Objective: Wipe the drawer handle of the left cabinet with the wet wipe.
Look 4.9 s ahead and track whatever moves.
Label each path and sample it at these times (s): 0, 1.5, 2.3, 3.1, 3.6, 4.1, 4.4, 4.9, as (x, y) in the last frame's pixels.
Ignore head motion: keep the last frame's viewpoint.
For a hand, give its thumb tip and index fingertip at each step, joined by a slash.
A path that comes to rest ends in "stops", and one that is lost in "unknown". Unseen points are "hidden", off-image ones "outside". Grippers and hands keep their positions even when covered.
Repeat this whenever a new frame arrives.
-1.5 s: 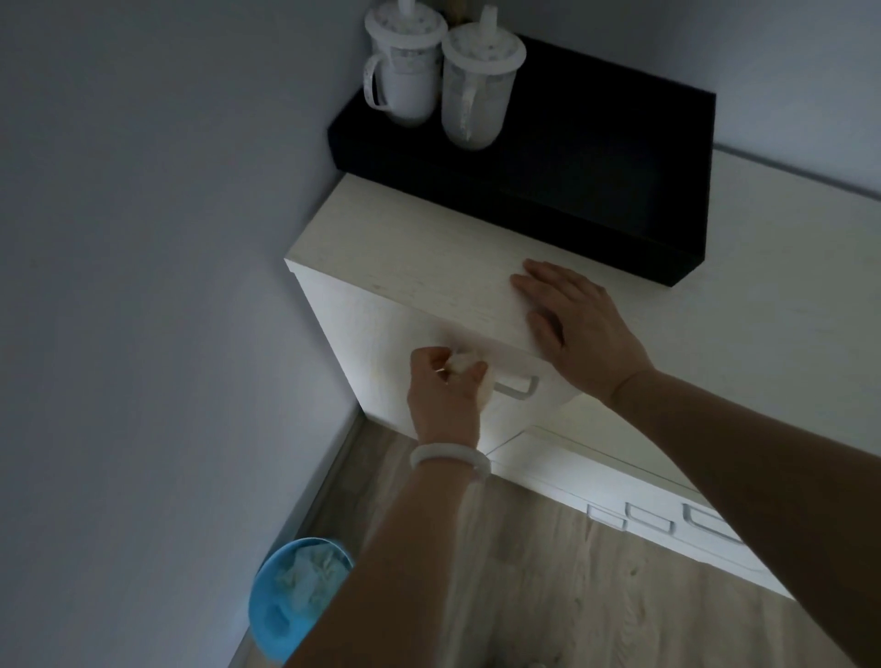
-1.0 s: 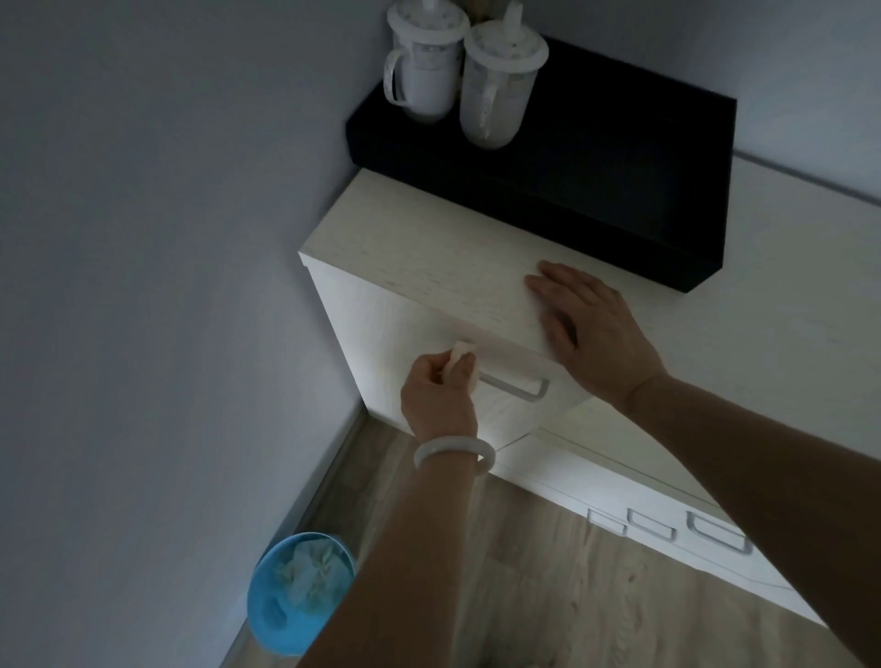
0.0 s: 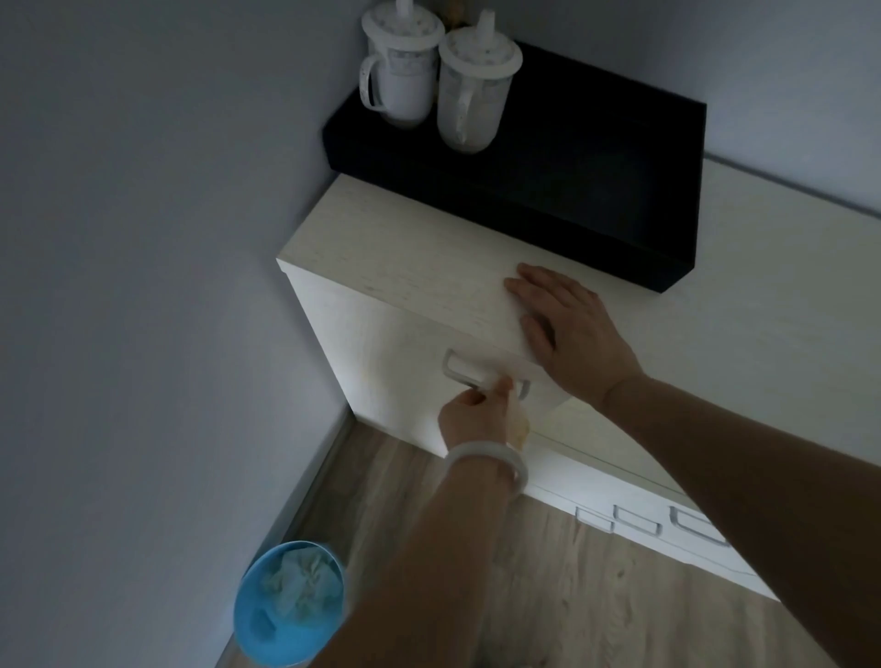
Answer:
crumpled white wet wipe: (515, 416) (519, 413) (470, 376) (459, 386) (472, 389) (477, 406) (522, 414) (486, 407)
left hand: (500, 377)/(507, 392) (516, 414)/(525, 393) (476, 382)/(474, 379) (453, 357)/(436, 354) (459, 384)/(450, 373) (472, 388)/(466, 383) (517, 410)/(511, 401) (484, 385)/(475, 384)

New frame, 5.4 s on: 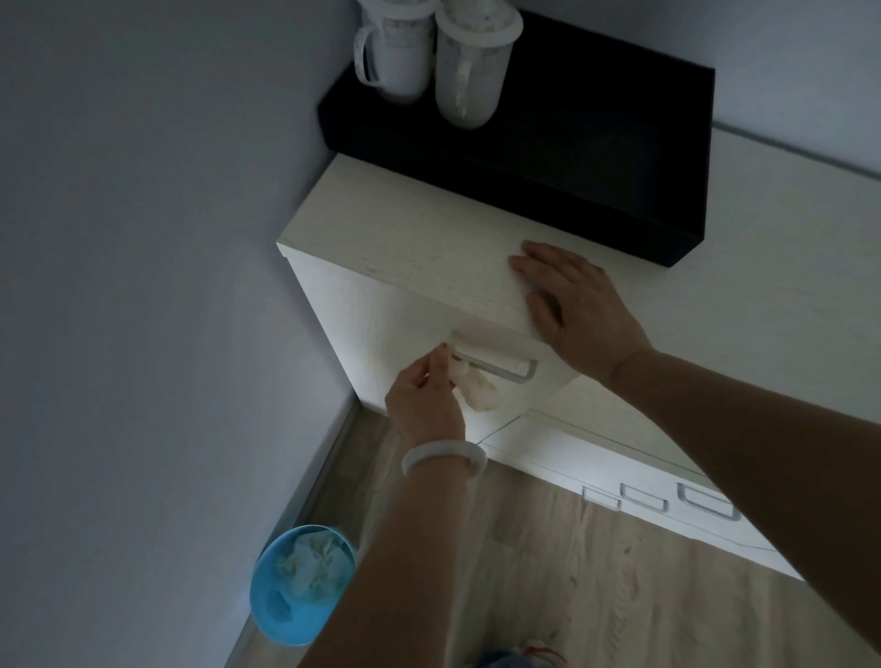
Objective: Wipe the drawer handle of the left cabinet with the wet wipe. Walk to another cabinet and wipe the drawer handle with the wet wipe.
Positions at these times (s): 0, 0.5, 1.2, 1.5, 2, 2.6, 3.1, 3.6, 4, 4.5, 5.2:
crumpled white wet wipe: (471, 384) (522, 388) (495, 385) (551, 416) (466, 558) hidden hidden hidden hidden hidden hidden
left hand: (443, 348)/(448, 346) (506, 365)/(495, 370) (492, 354)/(480, 367) (544, 396)/(535, 392) (438, 559)/(434, 540) unknown
right hand: (533, 293)/(520, 255) (532, 293)/(519, 255) (533, 291)/(519, 254) (535, 292)/(517, 257) (503, 407)/(488, 387) unknown

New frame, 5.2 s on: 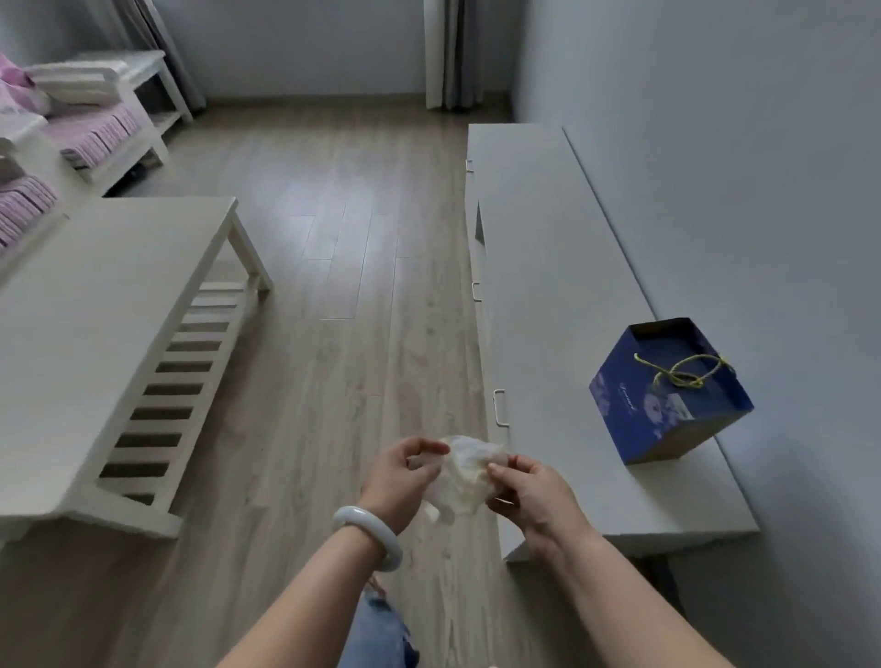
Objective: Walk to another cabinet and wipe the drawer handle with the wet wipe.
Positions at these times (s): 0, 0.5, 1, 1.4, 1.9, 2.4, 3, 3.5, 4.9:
crumpled white wet wipe: (463, 475) (463, 347) (479, 372) (497, 397) (499, 400) (499, 398) (501, 424) (502, 432) (499, 401)
left hand: (435, 478)/(451, 464) (462, 346)/(463, 353) (478, 369)/(476, 369) (498, 387)/(494, 389) (499, 392)/(497, 401) (496, 391)/(492, 402) (502, 415)/(501, 416) (506, 427)/(500, 428) (502, 392)/(495, 391)
right hand: (489, 480)/(483, 473) (461, 358)/(453, 347) (525, 350)/(532, 345) (518, 359)/(529, 344) stops

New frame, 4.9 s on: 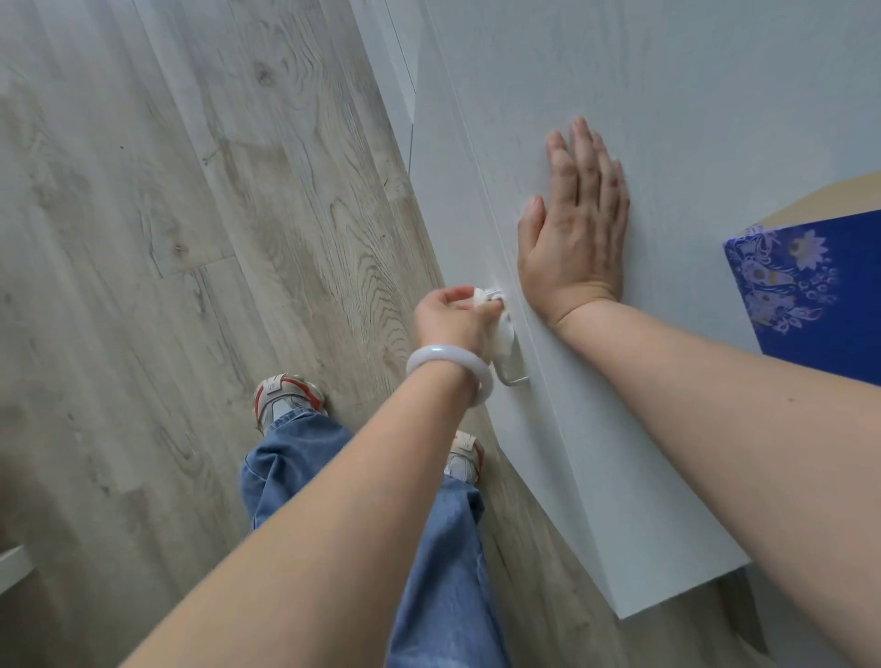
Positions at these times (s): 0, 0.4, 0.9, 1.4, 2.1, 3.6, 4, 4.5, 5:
crumpled white wet wipe: (496, 321) (491, 316) (516, 382) (498, 344) (499, 341) (488, 306) (493, 304) (489, 337) (503, 353)
left hand: (501, 298)/(477, 290) (503, 299)/(476, 282) (519, 361)/(492, 352) (507, 336)/(482, 318) (510, 351)/(494, 335) (492, 318)/(487, 306) (496, 305)/(494, 296) (472, 320)/(488, 327) (507, 366)/(494, 356)

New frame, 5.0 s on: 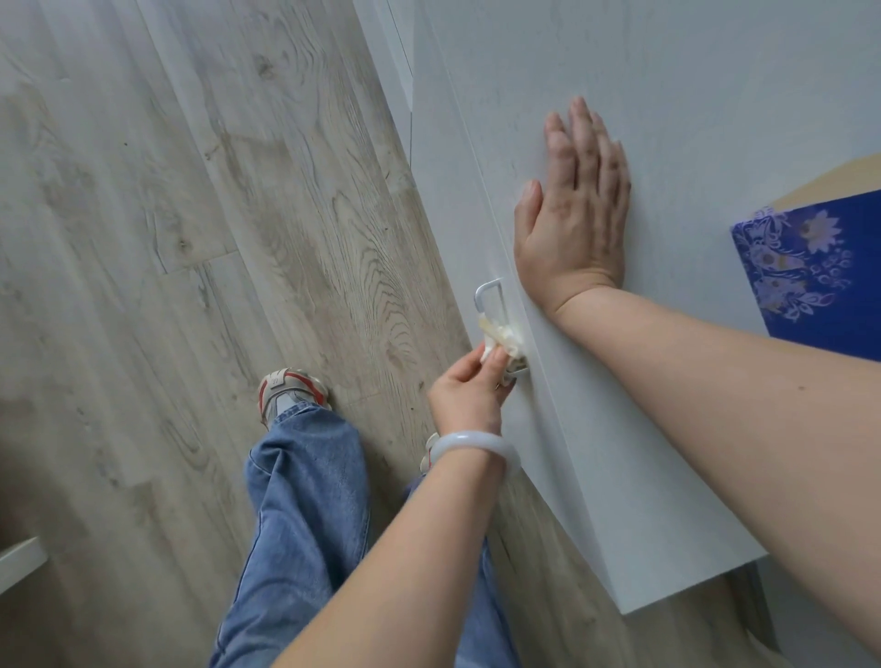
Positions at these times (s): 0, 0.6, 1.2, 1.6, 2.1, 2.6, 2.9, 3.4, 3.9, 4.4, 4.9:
crumpled white wet wipe: (502, 343) (506, 354) (504, 348) (497, 334) (505, 358) (503, 350) (508, 367) (503, 359) (486, 304) (504, 358) (475, 325)
left hand: (507, 356)/(494, 346) (523, 374)/(519, 363) (499, 333)/(490, 346) (504, 337)/(498, 327) (511, 354)/(509, 344) (511, 355)/(508, 347) (513, 366)/(512, 355) (519, 365)/(511, 349) (491, 304)/(485, 302) (520, 362)/(509, 360) (478, 315)/(469, 309)

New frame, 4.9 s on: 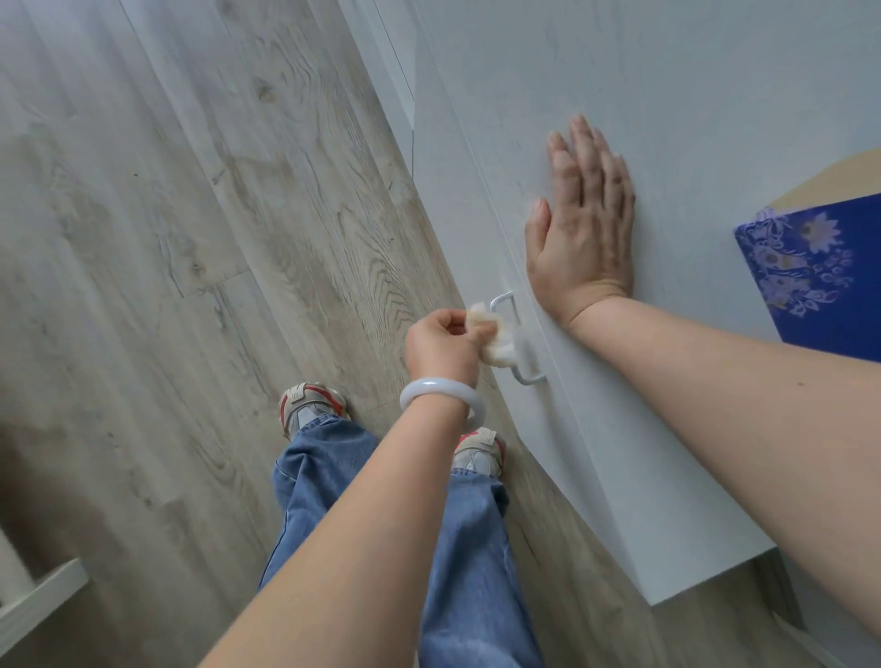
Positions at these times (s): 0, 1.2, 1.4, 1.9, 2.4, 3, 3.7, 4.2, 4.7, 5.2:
crumpled white wet wipe: (490, 336) outside outside outside outside outside outside outside outside outside
left hand: (493, 327)/(484, 322) outside outside outside outside outside outside outside outside outside
right hand: (546, 201)/(564, 134) outside outside outside outside outside outside outside outside outside

